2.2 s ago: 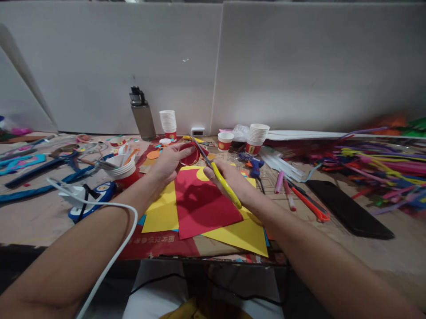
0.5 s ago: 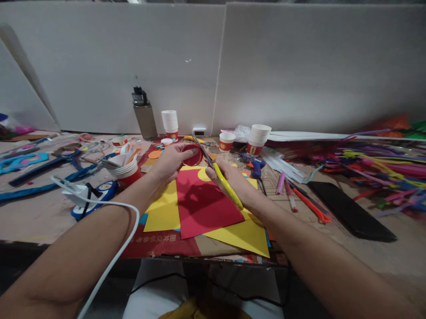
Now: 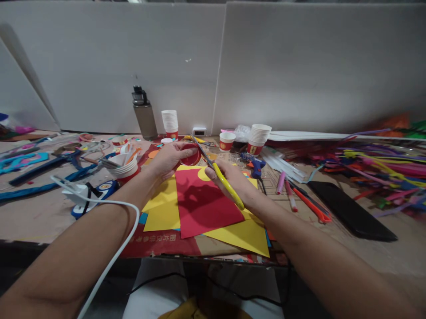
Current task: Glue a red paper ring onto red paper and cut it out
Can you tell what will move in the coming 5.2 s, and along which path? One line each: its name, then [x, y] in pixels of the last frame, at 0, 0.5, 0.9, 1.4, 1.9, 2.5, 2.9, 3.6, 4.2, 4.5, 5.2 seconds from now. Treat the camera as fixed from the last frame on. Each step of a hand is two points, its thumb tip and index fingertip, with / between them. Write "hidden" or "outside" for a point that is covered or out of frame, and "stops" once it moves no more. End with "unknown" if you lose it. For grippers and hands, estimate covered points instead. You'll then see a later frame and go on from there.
yellow-handled scissors: [218, 172] [218, 171] [218, 171] [217, 172] [216, 173] [213, 174] [212, 179] [210, 206] stops
red paper ring with red paper backing: [190, 154] [192, 154] [192, 154] [190, 153] [186, 155] [185, 160] [180, 161] [179, 148] [182, 151] [186, 152] [186, 155]
left hand: [200, 150]/[199, 149] [201, 148]/[199, 146] [201, 148]/[199, 146] [198, 149]/[198, 148] [196, 151]/[195, 150] [194, 158]/[195, 155] [187, 153]/[182, 155] [184, 143]/[179, 143] [186, 146]/[184, 144] [190, 147]/[187, 147] [192, 150]/[189, 149]
right hand: [203, 171]/[214, 177] [203, 169]/[215, 175] [203, 170]/[216, 176] [203, 171]/[213, 177] [201, 174]/[212, 179] [201, 175]/[211, 183] [203, 184]/[210, 181] [218, 205]/[209, 201] [204, 190]/[189, 192] [203, 185]/[201, 186] [203, 196]/[203, 198]

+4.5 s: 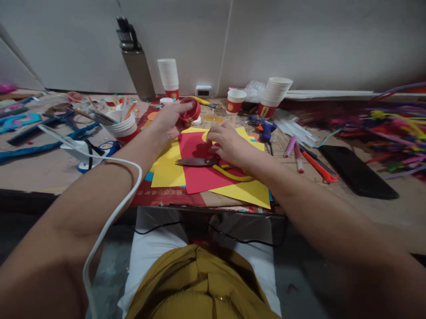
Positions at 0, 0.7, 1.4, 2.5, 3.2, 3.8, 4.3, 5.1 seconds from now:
yellow-handled scissors: [214, 166] [216, 166] [214, 162] [226, 125] stops
red paper ring with red paper backing: [190, 110] [190, 113] [180, 104] [198, 107] [198, 109] stops
left hand: [194, 103]/[191, 103] [197, 107]/[194, 106] [185, 98]/[180, 96] [208, 104]/[204, 96] [209, 107]/[206, 95] [210, 108]/[205, 95] [210, 110]/[204, 99] [211, 108]/[207, 99]
right hand: [209, 147]/[207, 148] [209, 156]/[209, 158] [229, 168]/[218, 162] [225, 134]/[222, 115] [224, 134]/[220, 117] [224, 135]/[220, 119] [223, 135]/[219, 117] [223, 134]/[220, 122]

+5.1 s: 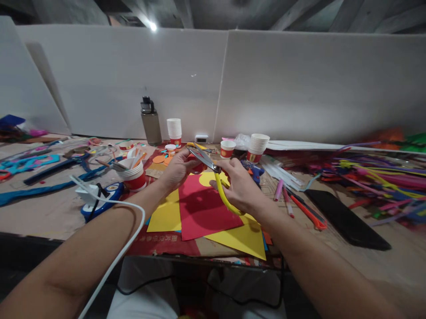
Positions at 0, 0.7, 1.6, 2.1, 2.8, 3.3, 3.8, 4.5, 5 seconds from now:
left hand: [205, 162]/[202, 154] [205, 164]/[203, 154] [205, 163]/[203, 157] [205, 163]/[202, 158] [205, 163]/[202, 158] [206, 164]/[204, 162] [202, 162]/[201, 158] [203, 166]/[203, 162] [204, 168]/[203, 164]

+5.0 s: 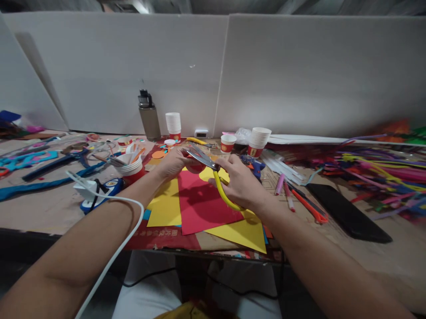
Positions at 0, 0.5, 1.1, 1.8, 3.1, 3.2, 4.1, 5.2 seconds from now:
yellow-handled scissors: [216, 172] [217, 172] [228, 162] [233, 158] [239, 154] [238, 155] [223, 169] [224, 168]
red paper ring with red paper backing: [195, 162] [196, 163] [203, 162] [211, 164] [196, 145] [197, 147] [199, 149] [196, 145]
left hand: [204, 162]/[203, 159] [204, 163]/[204, 157] [205, 158]/[200, 149] [208, 153]/[214, 156] [199, 147]/[196, 137] [201, 150]/[198, 137] [209, 157]/[198, 139] [200, 149]/[198, 138]
right hand: [211, 178]/[211, 167] [211, 178]/[211, 169] [216, 164]/[220, 162] [219, 165]/[222, 156] [228, 165]/[229, 151] unknown

